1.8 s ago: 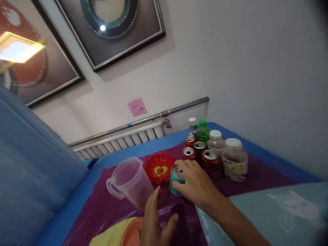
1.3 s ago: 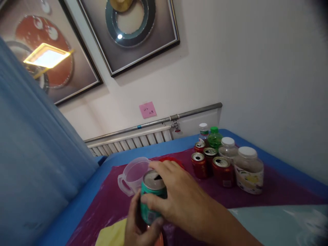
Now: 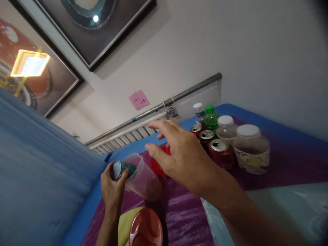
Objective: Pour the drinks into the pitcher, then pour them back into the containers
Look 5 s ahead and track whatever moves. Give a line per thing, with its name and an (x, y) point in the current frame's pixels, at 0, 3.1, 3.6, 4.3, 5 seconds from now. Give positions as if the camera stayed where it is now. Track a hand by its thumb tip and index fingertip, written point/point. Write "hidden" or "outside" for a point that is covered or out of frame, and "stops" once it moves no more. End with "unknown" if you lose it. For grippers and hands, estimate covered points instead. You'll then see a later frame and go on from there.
teal drink can: (125, 170) (121, 156) stops
red cola can: hidden (197, 149) (153, 170) (105, 184) (120, 168)
right hand: (152, 141)/(146, 127) (192, 146)/(190, 144) (149, 174)/(138, 153) (129, 175)/(126, 151) (140, 160)/(131, 146)

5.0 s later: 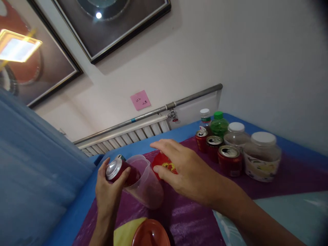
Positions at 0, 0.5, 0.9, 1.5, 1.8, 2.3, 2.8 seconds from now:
red cola can: (123, 172) (127, 171) (126, 171) (126, 171) (126, 171) (126, 171) (116, 172)
left hand: (127, 166)/(109, 158) (134, 167)/(120, 160) (134, 167)/(120, 160) (134, 167)/(119, 160) (135, 167)/(120, 160) (134, 167)/(120, 159) (118, 166)/(102, 159)
right hand: (158, 164)/(148, 147) (162, 160)/(151, 147) (164, 160)/(153, 149) (164, 160)/(153, 149) (165, 160)/(153, 148) (165, 161)/(153, 152) (165, 162)/(152, 151)

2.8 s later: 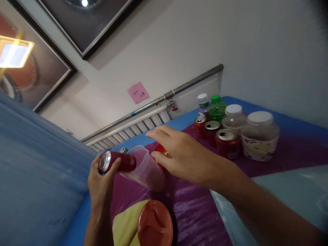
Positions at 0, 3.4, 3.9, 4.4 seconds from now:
red cola can: (118, 163) (111, 158) stops
red can with yellow lettering: (228, 143) (228, 143) (218, 148) (173, 161)
right hand: (157, 149)/(145, 140) (215, 140)/(209, 131) (213, 136)/(207, 132) (181, 156)/(174, 153)

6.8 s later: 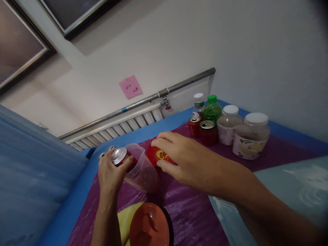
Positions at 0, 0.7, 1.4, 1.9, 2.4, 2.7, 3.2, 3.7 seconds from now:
right hand: (164, 157)/(151, 152) (163, 158)/(156, 158) (164, 158)/(158, 159) (165, 159)/(161, 161) stops

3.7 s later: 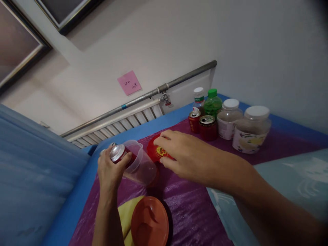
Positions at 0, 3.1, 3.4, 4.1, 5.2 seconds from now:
red can with yellow lettering: (121, 155) (94, 168) stops
dark red can with gold rim: (208, 128) (198, 129) (182, 139) (119, 186) (125, 155)
right hand: (165, 154)/(161, 156) (197, 125)/(190, 120) (184, 141)/(177, 137) (145, 173)/(135, 150) (157, 150)/(146, 142)

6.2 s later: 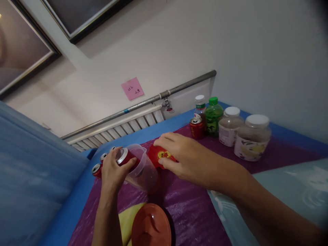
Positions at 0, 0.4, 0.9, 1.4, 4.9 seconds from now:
dark red can with gold rim: (128, 160) (127, 159) (127, 159) (127, 160) (91, 183)
right hand: (162, 156)/(152, 152) (162, 156)/(152, 152) (163, 156)/(153, 153) (164, 156)/(153, 152) (195, 130)/(194, 121)

